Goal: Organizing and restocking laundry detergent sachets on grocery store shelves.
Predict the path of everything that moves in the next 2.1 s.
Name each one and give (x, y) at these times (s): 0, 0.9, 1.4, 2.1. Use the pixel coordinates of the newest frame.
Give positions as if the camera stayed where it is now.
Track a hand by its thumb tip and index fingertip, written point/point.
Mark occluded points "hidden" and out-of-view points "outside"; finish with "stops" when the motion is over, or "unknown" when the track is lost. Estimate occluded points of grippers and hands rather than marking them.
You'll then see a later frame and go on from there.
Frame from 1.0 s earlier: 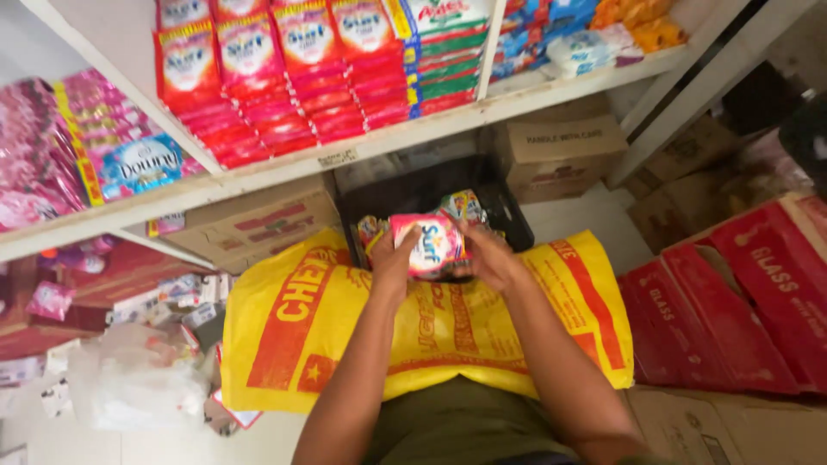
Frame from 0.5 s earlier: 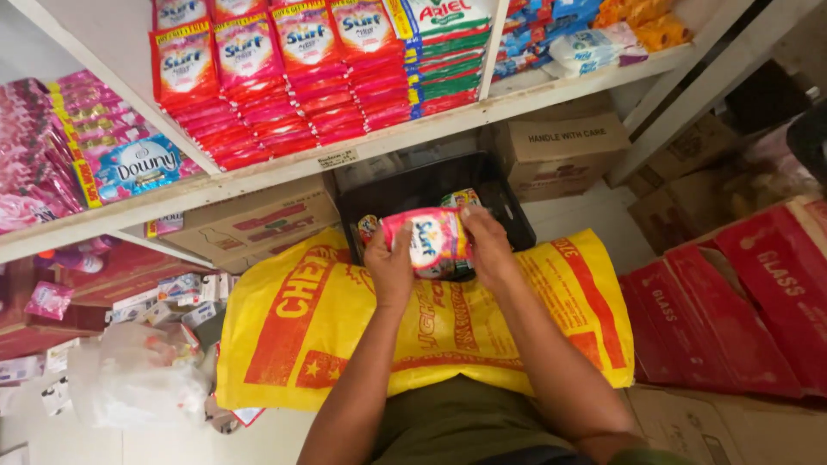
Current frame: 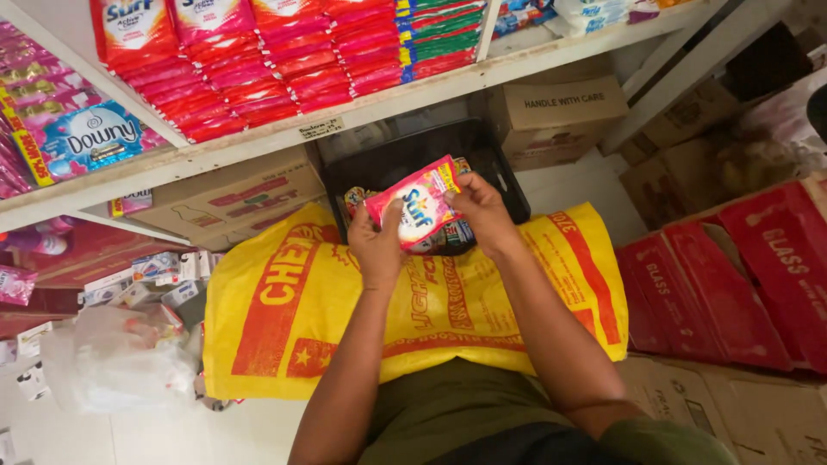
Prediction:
pink Surf detergent sachet bundle: (416, 207) (415, 219) (424, 238) (418, 232)
left hand: (399, 203)/(394, 198) (395, 192)/(403, 192) (425, 218)/(419, 207) (431, 242)/(420, 222)
right hand: (447, 195)/(451, 189) (440, 183)/(436, 189) (431, 198)/(433, 202) (433, 217)/(428, 220)

